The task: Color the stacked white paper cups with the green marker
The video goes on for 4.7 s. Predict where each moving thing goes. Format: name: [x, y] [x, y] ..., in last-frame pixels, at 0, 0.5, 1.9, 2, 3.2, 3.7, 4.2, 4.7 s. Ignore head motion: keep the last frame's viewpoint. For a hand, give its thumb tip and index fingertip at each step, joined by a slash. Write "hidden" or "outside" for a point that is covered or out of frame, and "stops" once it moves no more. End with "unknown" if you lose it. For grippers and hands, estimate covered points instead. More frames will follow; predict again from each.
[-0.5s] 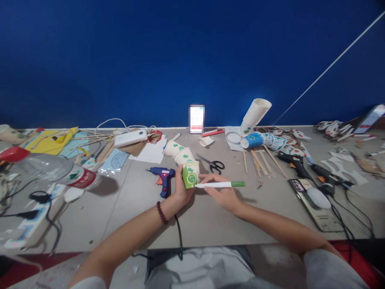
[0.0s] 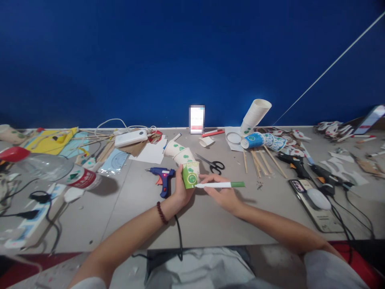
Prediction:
white marker with green cap: [220, 185] [220, 185] [219, 185] [219, 184] [225, 177] stops
right hand: [203, 187]/[202, 186] [203, 187]/[201, 186] [203, 188]/[202, 188] [202, 187]/[202, 186] [209, 174]/[207, 172] [208, 176]/[208, 174] [207, 178]/[207, 178] [210, 174]/[208, 171]

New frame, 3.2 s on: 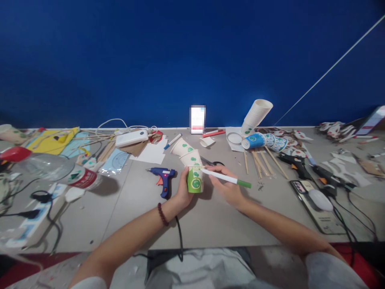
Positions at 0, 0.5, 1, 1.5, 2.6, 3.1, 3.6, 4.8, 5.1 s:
right hand: [210, 175]/[208, 172] [209, 176]/[208, 174] [208, 178]/[208, 178] [210, 174]/[209, 172] [210, 179]/[209, 178] [211, 175]/[210, 174] [210, 180]/[210, 180] [210, 179]/[210, 181] [211, 176]/[210, 175]

